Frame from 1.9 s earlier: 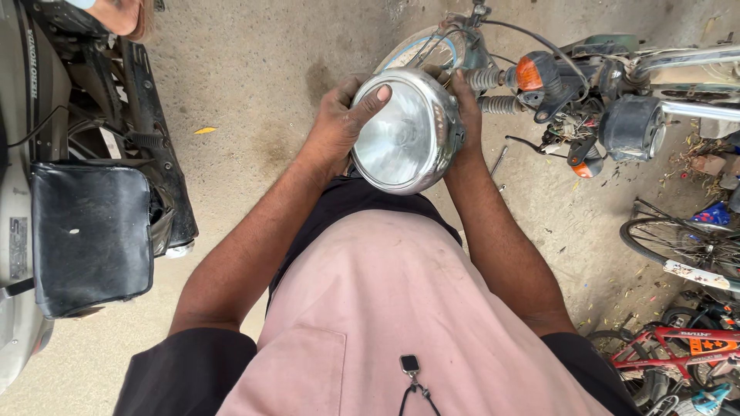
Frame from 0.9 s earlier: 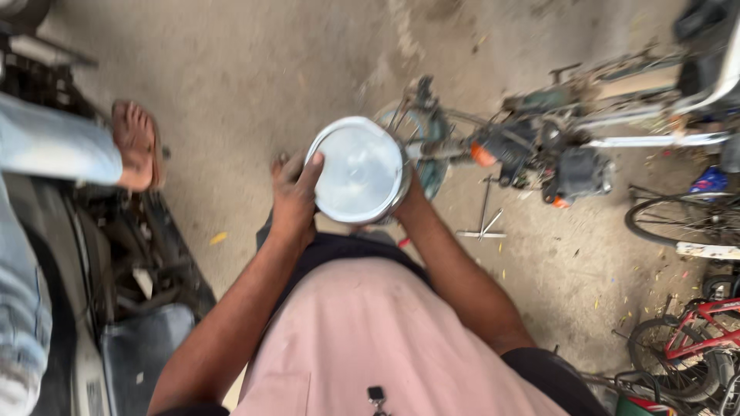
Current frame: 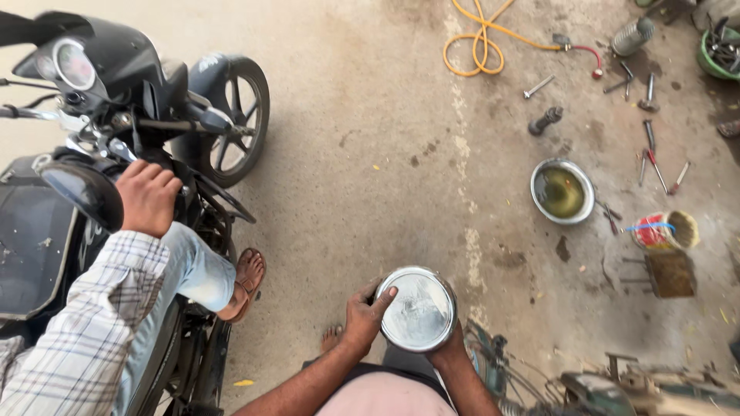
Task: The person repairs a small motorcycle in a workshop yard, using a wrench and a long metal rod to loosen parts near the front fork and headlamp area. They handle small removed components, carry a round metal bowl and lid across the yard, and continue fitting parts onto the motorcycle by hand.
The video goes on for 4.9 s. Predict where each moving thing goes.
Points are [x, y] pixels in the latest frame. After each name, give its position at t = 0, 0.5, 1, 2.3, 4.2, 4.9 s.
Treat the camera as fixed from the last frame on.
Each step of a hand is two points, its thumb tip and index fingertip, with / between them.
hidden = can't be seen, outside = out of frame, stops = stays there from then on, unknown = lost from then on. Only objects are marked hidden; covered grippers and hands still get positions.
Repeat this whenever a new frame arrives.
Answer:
round chrome headlamp: [416, 309] [530, 245] [586, 256] outside outside outside
left hand: [395, 290]/[390, 278] [516, 226]/[501, 213] [593, 222]/[586, 219] outside outside/[739, 398] [726, 357]/[715, 355]
right hand: [441, 298]/[424, 289] [540, 227]/[517, 221] [616, 258]/[593, 247] outside [730, 261]/[731, 264] outside

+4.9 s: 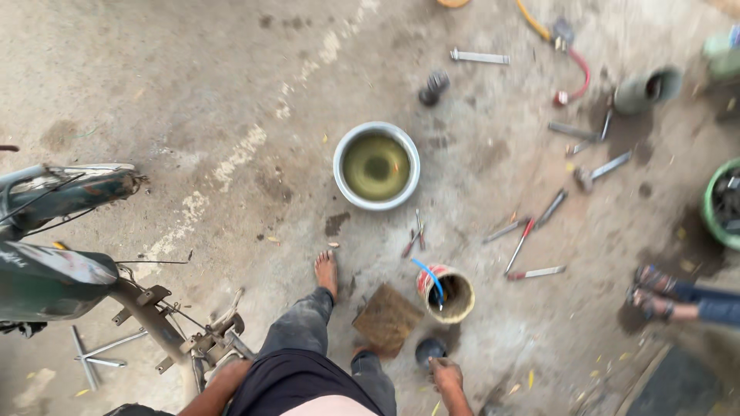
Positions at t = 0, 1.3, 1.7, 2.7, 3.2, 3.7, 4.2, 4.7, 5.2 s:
brake lever with black switch housing: hidden [14, 200] outside outside outside outside outside outside outside
left hand: [251, 372]/[256, 366] [22, 187]/[12, 187] outside outside outside outside outside outside outside
right hand: [423, 346]/[424, 352] [269, 55]/[284, 62] outside outside outside outside outside outside outside

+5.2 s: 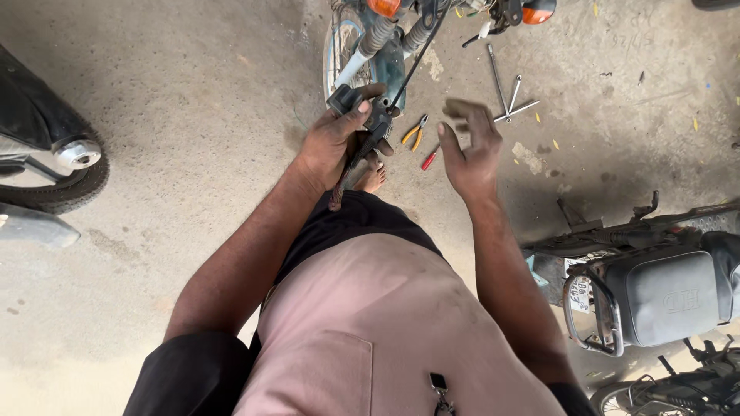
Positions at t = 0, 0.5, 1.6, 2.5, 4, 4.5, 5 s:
brake lever with black switch housing: [365, 120] [357, 96] [363, 110] [362, 111] [356, 116] [349, 115] [318, 86]
left hand: [362, 96]/[384, 85] [345, 59]/[368, 78] [355, 134]/[353, 95] [370, 139]/[354, 120] [355, 73]/[357, 105] [342, 72]/[362, 119] [309, 62]/[343, 88]
right hand: [440, 125]/[446, 109] [383, 96]/[365, 69] [378, 101]/[361, 81] [347, 75]/[359, 68] [353, 49]/[366, 48] [356, 52]/[367, 49] [340, 77]/[339, 48]

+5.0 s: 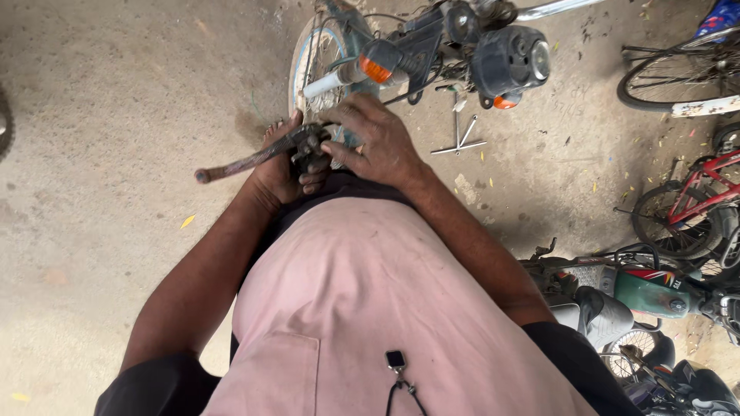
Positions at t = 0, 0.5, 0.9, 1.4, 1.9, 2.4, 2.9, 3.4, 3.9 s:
brake lever with black switch housing: [298, 141] [316, 107] [312, 112] [310, 115] [314, 121] [333, 126] [345, 146] [340, 112] [352, 112]
left hand: [291, 107]/[322, 144] [268, 103]/[328, 108] [274, 95]/[304, 106] [269, 92]/[308, 106] [294, 101]/[311, 108] [345, 151]/[324, 108] [348, 163]/[322, 73] [327, 152]/[297, 73] [313, 154]/[314, 125]
right hand: [324, 145]/[328, 116] [325, 111]/[337, 97] [317, 130]/[337, 109] [323, 133]/[342, 121] [334, 123]/[339, 122] [347, 126]/[346, 113] [346, 124]/[367, 121] [343, 103]/[359, 109] [446, 79]/[505, 46]

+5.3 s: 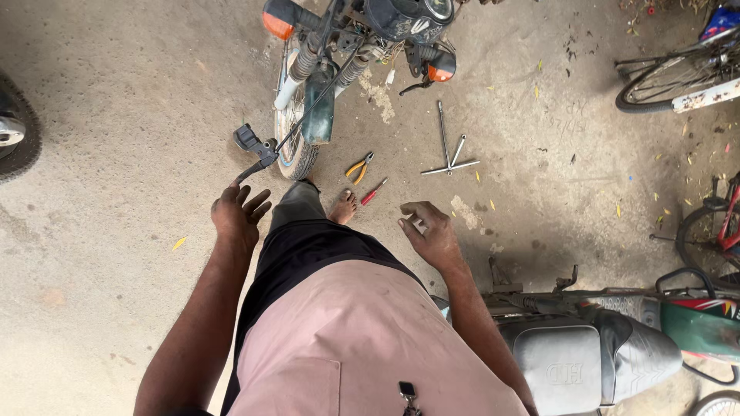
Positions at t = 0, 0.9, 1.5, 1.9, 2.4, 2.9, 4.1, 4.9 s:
brake lever with black switch housing: [257, 150] [255, 55] stops
small teal motorcycle: [376, 23] [376, 23] [382, 16] [383, 20] [381, 20] [377, 22] outside outside
left hand: [235, 186]/[234, 185] [322, 95]/[326, 94] [351, 27]/[349, 32] [340, 30]/[341, 36] [341, 27]/[342, 34] [341, 36]/[344, 44] [346, 61]/[354, 45] [350, 64]/[360, 59]
right hand: [402, 221]/[404, 209] [400, 198]/[401, 188] [349, 158]/[352, 148] [339, 86]/[350, 61] [351, 57]/[357, 50] [346, 56]/[354, 55] [357, 71]/[366, 63] [360, 67]/[367, 60]

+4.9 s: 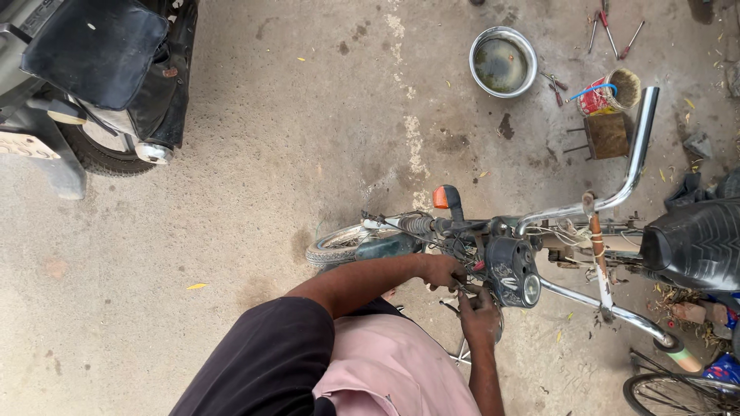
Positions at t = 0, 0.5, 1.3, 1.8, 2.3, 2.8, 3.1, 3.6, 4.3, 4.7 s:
small teal motorcycle: [503, 248] [495, 248] [488, 263] [487, 266] [482, 268] [498, 256] [502, 250] [503, 250] [505, 244] [504, 250]
left hand: [456, 291]/[462, 288] [455, 287]/[461, 282] [453, 293]/[458, 288] [447, 290]/[453, 288] [442, 295]/[446, 291] [446, 293]/[447, 292] [451, 292]/[455, 284] [459, 286]/[462, 273] [471, 283]/[480, 268] [459, 294]/[461, 285]
right hand: [459, 292]/[466, 288] [453, 289]/[462, 286] [453, 295]/[457, 303] [454, 296]/[459, 301] [446, 301]/[457, 292] [453, 293]/[459, 291] [456, 294]/[461, 290] [447, 289]/[457, 278] [464, 293]/[472, 289] [460, 299]/[464, 289]

